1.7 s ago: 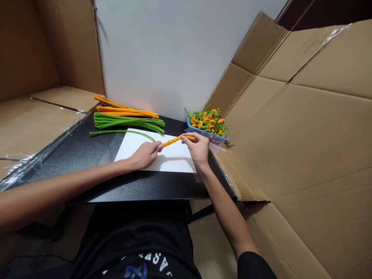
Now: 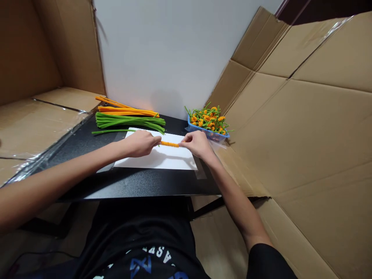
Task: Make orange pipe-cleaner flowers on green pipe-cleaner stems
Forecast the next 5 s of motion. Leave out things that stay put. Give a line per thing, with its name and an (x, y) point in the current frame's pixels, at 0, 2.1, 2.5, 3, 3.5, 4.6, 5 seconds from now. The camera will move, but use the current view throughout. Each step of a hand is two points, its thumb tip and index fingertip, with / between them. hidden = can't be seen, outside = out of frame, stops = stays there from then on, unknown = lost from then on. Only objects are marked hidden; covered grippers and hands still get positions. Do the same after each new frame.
coiled orange pipe cleaner: (169, 144) (163, 145) (157, 134) (160, 140) stops
thin wooden stick: (179, 145) (176, 150) (164, 135) hidden hidden hidden hidden
left hand: (156, 145)/(155, 147) (149, 134)/(145, 136) (146, 133)/(147, 135) (149, 137)/(150, 139) stops
right hand: (179, 145)/(181, 146) (176, 150)/(168, 145) (164, 136)/(161, 132) (160, 142)/(158, 141) (161, 142)/(159, 142) (160, 142)/(160, 145) (160, 143)/(160, 145)

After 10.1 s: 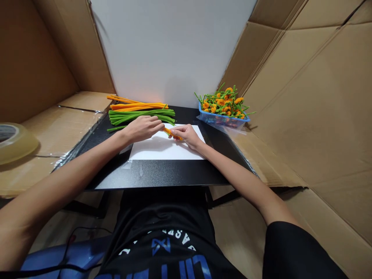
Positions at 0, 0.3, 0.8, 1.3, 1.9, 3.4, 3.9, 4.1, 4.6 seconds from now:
coiled orange pipe cleaner: (171, 133) (171, 134) (171, 134) (172, 134) (171, 134) (168, 124) (168, 131) (169, 131) (169, 134)
left hand: (159, 127)/(160, 130) (159, 127)/(160, 129) (159, 126)/(160, 130) (158, 126)/(160, 129) (158, 126)/(161, 129) (154, 122)/(154, 124) (159, 131)/(158, 132) (160, 132)/(159, 132) (162, 136)/(160, 136)
right hand: (170, 130)/(168, 135) (170, 131)/(168, 135) (169, 131)/(169, 135) (169, 131)/(168, 134) (169, 131)/(168, 134) (179, 130)/(177, 128) (174, 134)/(173, 132) (174, 134)/(173, 132) (172, 137)/(174, 133)

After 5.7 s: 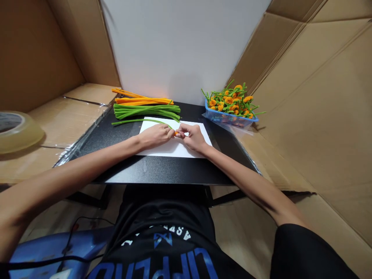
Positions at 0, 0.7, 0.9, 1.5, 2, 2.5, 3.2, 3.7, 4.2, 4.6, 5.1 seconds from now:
coiled orange pipe cleaner: (176, 133) (171, 124) (159, 117) (121, 96) (115, 92) (114, 90) (163, 111) (168, 114) stops
green pipe cleaner: (144, 120) (144, 120) (144, 120) (144, 120) (144, 120) (126, 124) (199, 138) (207, 157) (210, 155) (210, 154) (213, 151)
thin wooden stick: hidden (179, 124) (184, 123) (197, 120) (206, 124) stops
left hand: (169, 134)/(168, 136) (168, 127)/(166, 123) (171, 131)/(170, 129) (132, 103)/(129, 104) (126, 97)/(123, 95) (131, 97)/(131, 96) (165, 113)/(164, 112) (169, 115)/(168, 118) (168, 118)/(161, 123) stops
right hand: (176, 135)/(183, 137) (178, 127)/(179, 131) (175, 128)/(177, 136) (208, 123)/(209, 128) (168, 124)/(167, 125) (130, 123)/(131, 127) (175, 110)/(173, 113) (172, 112)/(171, 117) (174, 114)/(174, 115) (175, 115)/(174, 118) (182, 112)/(181, 114)

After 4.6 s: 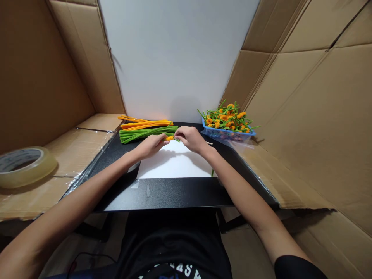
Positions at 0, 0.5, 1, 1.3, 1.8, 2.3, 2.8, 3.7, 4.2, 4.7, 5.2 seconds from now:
green pipe cleaner: (212, 173) (214, 170) (213, 171) (212, 172) (209, 165) (207, 161) (209, 166) (210, 163) (211, 169) (211, 166) (208, 163)

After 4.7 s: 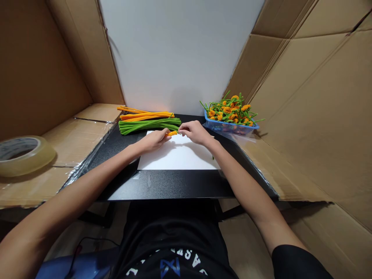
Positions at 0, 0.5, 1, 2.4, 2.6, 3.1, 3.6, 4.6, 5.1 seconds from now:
coiled orange pipe cleaner: (172, 133) (172, 135) (173, 134) (173, 135) (173, 134) (169, 129) (160, 123) (163, 137) (165, 140)
green pipe cleaner: (213, 158) (210, 156) (207, 153) (150, 152) (148, 153) (184, 128) (177, 135) (175, 139) (176, 141)
left hand: (171, 137)/(168, 138) (172, 138)/(167, 142) (174, 135)/(172, 143) (175, 133)/(171, 143) (174, 133)/(171, 142) (169, 123)/(173, 130) (162, 116)/(158, 121) (161, 132)/(163, 131) (163, 134)/(163, 133)
right hand: (180, 131)/(179, 135) (175, 133)/(174, 137) (175, 130)/(177, 134) (176, 133)/(176, 136) (177, 134)/(177, 136) (183, 127)/(183, 130) (179, 134)/(176, 130) (181, 129)/(175, 124) (179, 130)/(175, 128)

